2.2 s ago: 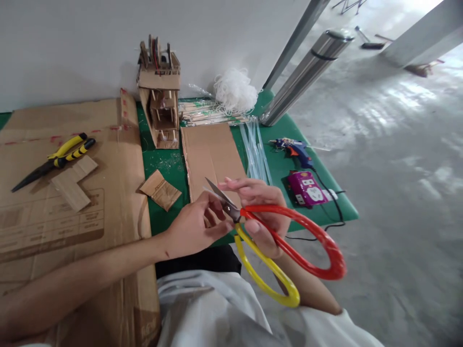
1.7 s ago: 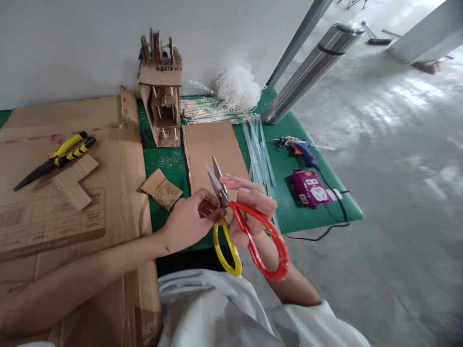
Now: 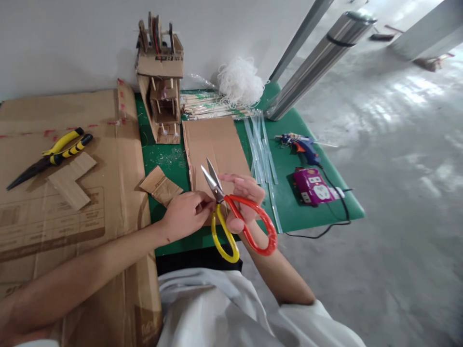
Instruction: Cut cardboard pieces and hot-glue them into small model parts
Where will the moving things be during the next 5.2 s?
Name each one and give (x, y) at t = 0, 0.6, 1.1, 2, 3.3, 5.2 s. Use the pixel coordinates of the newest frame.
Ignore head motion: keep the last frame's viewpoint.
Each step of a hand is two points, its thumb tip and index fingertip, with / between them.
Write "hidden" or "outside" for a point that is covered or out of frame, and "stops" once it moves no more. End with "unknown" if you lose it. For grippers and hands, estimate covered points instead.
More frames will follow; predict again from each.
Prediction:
scissors with red and yellow handles: (227, 207) (233, 203) (238, 200) (254, 189) (239, 185) hidden
rectangular cardboard sheet: (218, 164) (218, 164) (218, 164) (218, 164) (218, 164) (233, 153)
left hand: (212, 204)/(213, 206) (201, 187)/(199, 202) (211, 201)/(203, 203) (208, 194)/(206, 193) (219, 226)/(222, 208) (219, 202)/(214, 178)

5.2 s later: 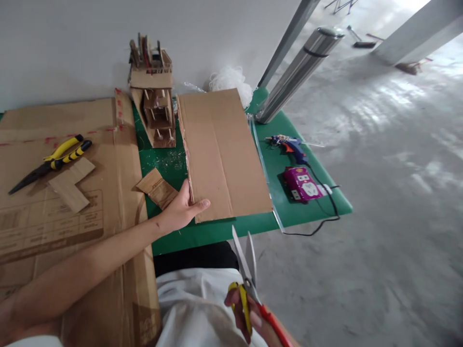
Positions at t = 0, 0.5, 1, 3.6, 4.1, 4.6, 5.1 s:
scissors with red and yellow handles: hidden hidden (241, 278) (233, 266) (232, 266) hidden hidden
rectangular cardboard sheet: (221, 154) (220, 152) (230, 155) (233, 147) (234, 149) (233, 151) (228, 147)
left hand: (211, 200)/(206, 179) (211, 202)/(205, 176) (216, 209)/(210, 181) (215, 207)/(209, 180) (215, 207)/(210, 179) (215, 208)/(210, 180) (214, 201)/(208, 175)

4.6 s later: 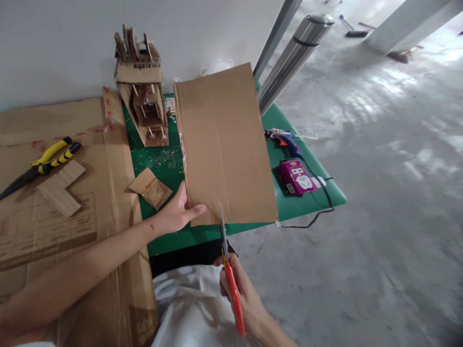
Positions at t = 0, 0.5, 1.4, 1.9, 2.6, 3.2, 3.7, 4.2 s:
rectangular cardboard sheet: (225, 147) (220, 144) outside outside outside outside outside outside
left hand: (208, 206)/(203, 178) (207, 199)/(201, 173) (189, 98)/(176, 55) (190, 102)/(176, 61) (188, 102)/(175, 67) (193, 102)/(169, 51) (192, 103)/(169, 54) (191, 106)/(170, 59)

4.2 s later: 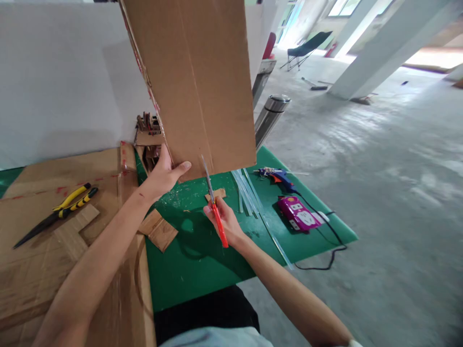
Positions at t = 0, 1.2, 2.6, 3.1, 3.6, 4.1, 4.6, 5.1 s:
rectangular cardboard sheet: (195, 82) (195, 84) (214, 89) (214, 89) (214, 87) (213, 87) (215, 90) (218, 91)
left hand: (196, 164)/(180, 131) (196, 164)/(181, 132) (206, 170)/(193, 134) (204, 170)/(192, 136) (205, 170)/(193, 136) (204, 170)/(191, 138) (205, 170)/(194, 137) (205, 171)/(196, 141)

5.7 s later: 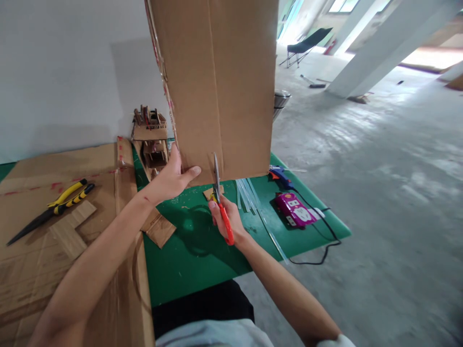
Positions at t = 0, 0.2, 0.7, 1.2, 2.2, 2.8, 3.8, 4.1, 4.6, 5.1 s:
rectangular cardboard sheet: (217, 83) (218, 83) (219, 83) (223, 84) (229, 86) (228, 85) (227, 84) stops
left hand: (205, 168)/(196, 138) (206, 168)/(196, 136) (205, 167)/(197, 138) (206, 168)/(198, 135) (207, 169)/(197, 133) (207, 170)/(192, 132) (209, 169)/(197, 134) (209, 167)/(198, 135) (211, 165)/(195, 133) (210, 164)/(189, 128)

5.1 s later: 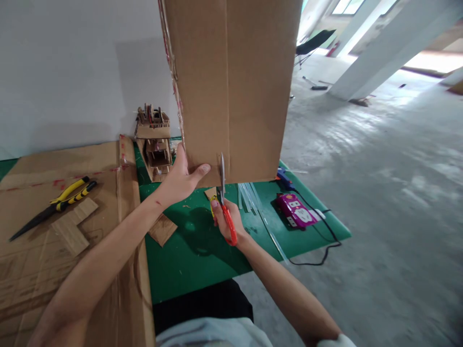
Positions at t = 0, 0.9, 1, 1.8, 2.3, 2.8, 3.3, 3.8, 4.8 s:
rectangular cardboard sheet: (230, 83) (230, 84) (230, 84) (231, 85) (232, 87) (236, 95) (242, 96) (243, 96) (246, 96)
left hand: (214, 163)/(193, 127) (215, 163)/(195, 129) (215, 163)/(194, 129) (213, 164)/(194, 128) (215, 165)/(196, 128) (219, 170)/(201, 136) (218, 173)/(208, 147) (220, 172)/(209, 146) (219, 173)/(211, 148)

